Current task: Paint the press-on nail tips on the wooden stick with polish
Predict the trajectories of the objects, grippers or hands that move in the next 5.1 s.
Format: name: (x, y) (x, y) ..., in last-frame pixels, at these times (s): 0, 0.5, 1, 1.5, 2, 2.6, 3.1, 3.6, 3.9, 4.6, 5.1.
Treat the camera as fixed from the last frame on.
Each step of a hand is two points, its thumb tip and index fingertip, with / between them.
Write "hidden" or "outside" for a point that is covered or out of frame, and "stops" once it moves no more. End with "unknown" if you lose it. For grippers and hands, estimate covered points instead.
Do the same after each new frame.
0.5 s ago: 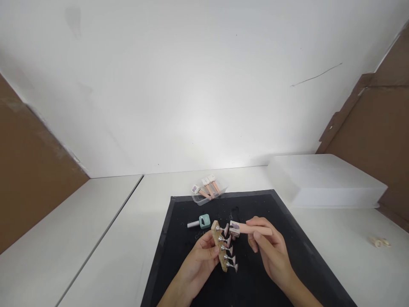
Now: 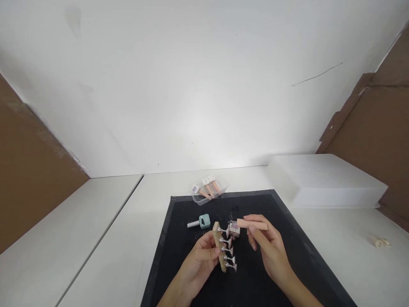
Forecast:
pink nail polish brush cap: (251, 224) (252, 231) (252, 222) (248, 227) (247, 234) (247, 238) (250, 227) (245, 235) (249, 228) (246, 230) (245, 233)
left hand: (221, 251)/(223, 233) (221, 251)/(222, 233) (220, 247)/(221, 228) (220, 247)/(221, 227) (220, 246)/(221, 229) (219, 243)/(220, 227) (217, 241)/(218, 223) (218, 239)/(221, 226) (218, 240)/(221, 228) stops
right hand: (251, 224)/(245, 220) (255, 229)/(246, 228) (253, 220)/(247, 221) (247, 223)/(242, 226) (247, 232)/(240, 235) (248, 237)/(240, 236) (249, 225)/(243, 223) (243, 235)/(238, 231) (248, 228)/(242, 227) (245, 229)/(239, 229) (244, 234)/(239, 230)

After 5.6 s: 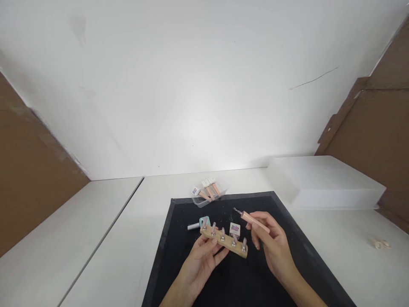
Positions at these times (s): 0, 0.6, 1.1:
wooden stick with press-on nail tips: (224, 240) (214, 230) (217, 233)
pink nail polish brush cap: (254, 222) (238, 247) (232, 249)
left hand: (217, 237)/(217, 228) (212, 236)/(207, 226) (216, 242)/(206, 236)
right hand: (253, 222)/(250, 217) (236, 246)/(237, 248) (232, 247)/(232, 251)

